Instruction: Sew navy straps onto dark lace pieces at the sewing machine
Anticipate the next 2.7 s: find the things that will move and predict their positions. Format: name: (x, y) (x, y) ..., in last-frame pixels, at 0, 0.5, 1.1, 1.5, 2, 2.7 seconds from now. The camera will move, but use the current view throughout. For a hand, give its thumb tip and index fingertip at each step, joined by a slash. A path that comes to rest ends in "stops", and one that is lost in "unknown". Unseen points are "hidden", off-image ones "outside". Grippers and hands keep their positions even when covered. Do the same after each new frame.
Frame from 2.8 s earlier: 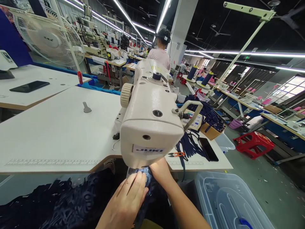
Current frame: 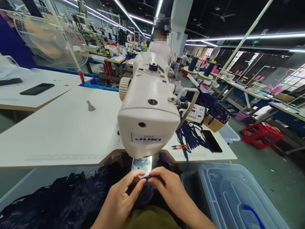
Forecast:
navy strap: (147, 179) (148, 184) (150, 185) (151, 170) (160, 175) (152, 169)
left hand: (144, 182)/(145, 175) (143, 190)/(147, 189) (146, 194)/(144, 199) (144, 182)/(139, 183) (145, 188)/(143, 182) (146, 184)/(140, 186)
right hand: (149, 182)/(147, 176) (150, 182)/(148, 184) (152, 175)/(149, 176) (160, 177)/(155, 176) (152, 183)/(152, 182) (150, 179)/(147, 178)

